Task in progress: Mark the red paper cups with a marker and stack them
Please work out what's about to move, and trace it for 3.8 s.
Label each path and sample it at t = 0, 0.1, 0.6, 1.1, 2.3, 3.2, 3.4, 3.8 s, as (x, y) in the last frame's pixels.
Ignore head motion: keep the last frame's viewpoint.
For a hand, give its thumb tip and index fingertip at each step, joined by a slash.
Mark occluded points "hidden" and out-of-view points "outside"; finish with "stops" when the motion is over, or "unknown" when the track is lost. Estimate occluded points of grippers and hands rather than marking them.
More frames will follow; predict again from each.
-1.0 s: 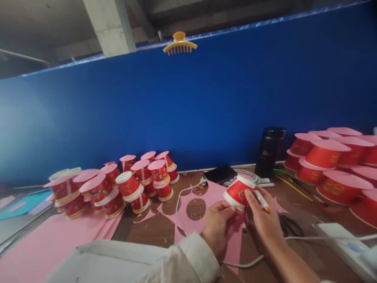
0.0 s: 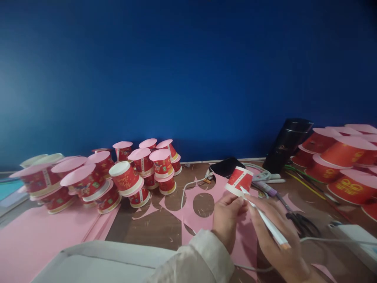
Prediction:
white marker with orange end: (266, 221) (269, 220) (268, 219) (277, 213) (287, 199) (272, 214) stops
left hand: (247, 197)/(247, 196) (249, 198)/(249, 198) (248, 199)/(251, 206) (240, 193)/(239, 196) (240, 193)/(243, 195) (243, 195)/(244, 198) stops
right hand: (253, 212)/(247, 197) (253, 211)/(247, 197) (252, 210)/(245, 199) (261, 205)/(257, 192) (275, 194)/(276, 180) (252, 205)/(249, 198) stops

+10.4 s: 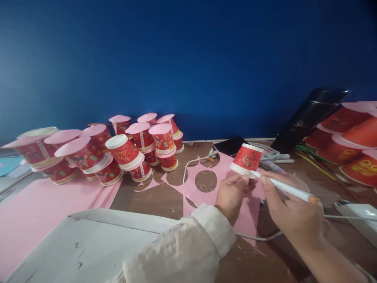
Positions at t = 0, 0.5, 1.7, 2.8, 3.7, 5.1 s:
left hand: (254, 173)/(256, 177) (254, 174)/(256, 179) (253, 174)/(255, 178) (252, 174)/(254, 174) (247, 173)/(249, 174) (240, 172)/(248, 170)

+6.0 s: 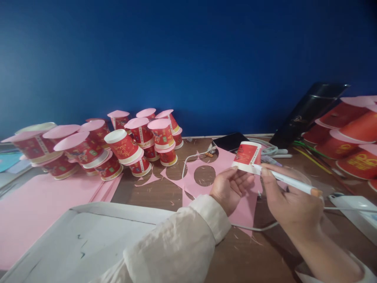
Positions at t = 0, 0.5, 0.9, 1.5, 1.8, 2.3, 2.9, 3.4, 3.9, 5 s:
red paper cup with white rim: (247, 157) (246, 157) (246, 157) (246, 156) (246, 157) (246, 156) (244, 156) (243, 155) (237, 154) (240, 154)
white marker with orange end: (287, 180) (288, 179) (289, 179) (293, 179) (293, 179) (294, 180) (292, 179) (289, 179) (288, 181) (280, 173)
left hand: (237, 167)/(243, 165) (236, 166)/(241, 164) (235, 166)/(239, 163) (234, 166)/(237, 163) (234, 166)/(238, 164) (234, 166)/(239, 164) (233, 165)/(237, 162) (232, 165)/(236, 162) (227, 164)/(235, 161) (245, 164)/(244, 166)

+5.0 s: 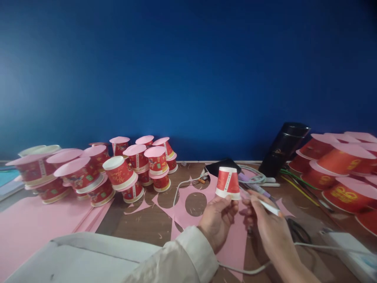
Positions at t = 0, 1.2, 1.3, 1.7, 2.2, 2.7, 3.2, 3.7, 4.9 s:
white marker with orange end: (265, 205) (258, 213) (257, 213) (257, 213) (255, 213) (256, 212) stops
right hand: (252, 197)/(249, 192) (244, 206)/(241, 200) (244, 206)/(241, 200) (243, 206)/(241, 203) (242, 207)/(240, 202) (242, 206)/(240, 201) (243, 206)/(241, 203) (245, 204)/(242, 199) (244, 205)/(241, 202)

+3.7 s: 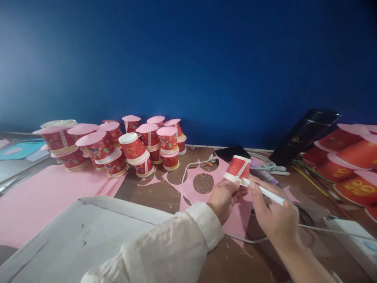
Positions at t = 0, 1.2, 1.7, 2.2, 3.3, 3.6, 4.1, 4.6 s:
white marker with orange end: (266, 192) (267, 192) (275, 193) (269, 192) (281, 192) (276, 191) stops
right hand: (254, 185)/(251, 180) (253, 186)/(250, 183) (259, 185)/(256, 181) (253, 186)/(250, 181) (262, 186)/(260, 180) (259, 185)/(257, 180) stops

